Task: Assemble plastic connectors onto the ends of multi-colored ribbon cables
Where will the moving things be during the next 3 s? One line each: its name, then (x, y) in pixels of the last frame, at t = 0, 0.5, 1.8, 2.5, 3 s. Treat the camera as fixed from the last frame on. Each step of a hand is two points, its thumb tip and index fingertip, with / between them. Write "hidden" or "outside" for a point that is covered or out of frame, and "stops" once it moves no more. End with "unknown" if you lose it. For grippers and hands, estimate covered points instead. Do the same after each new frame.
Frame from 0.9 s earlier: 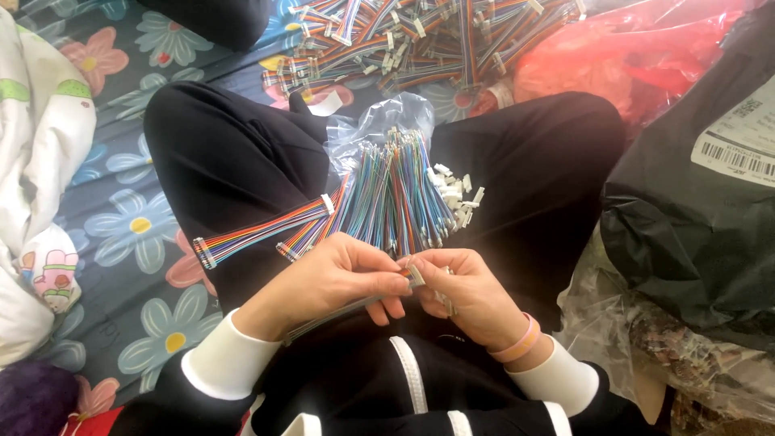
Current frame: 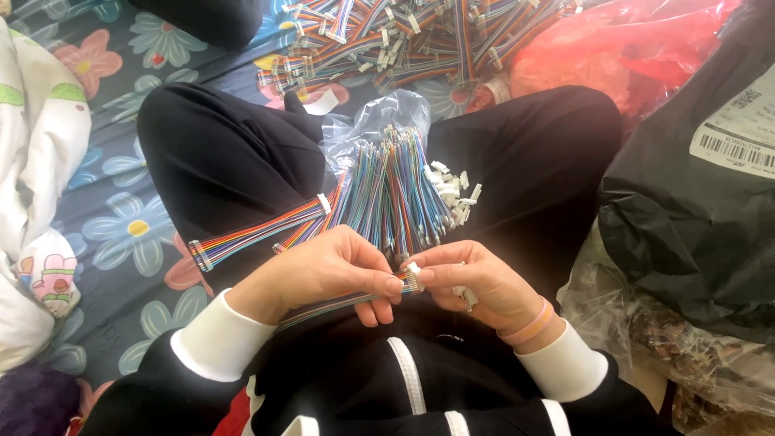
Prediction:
handful of white plastic connectors: (466, 294) (466, 292) (449, 269) (438, 273) (437, 277)
left hand: (400, 291)/(401, 301) (401, 293)/(402, 302) (396, 293)/(396, 302) (395, 289)/(395, 304) (388, 285)/(377, 308)
right hand: (422, 277)/(411, 266) (420, 277)/(407, 264) (413, 279)/(407, 270) (402, 280)/(400, 270) (400, 279)/(401, 278)

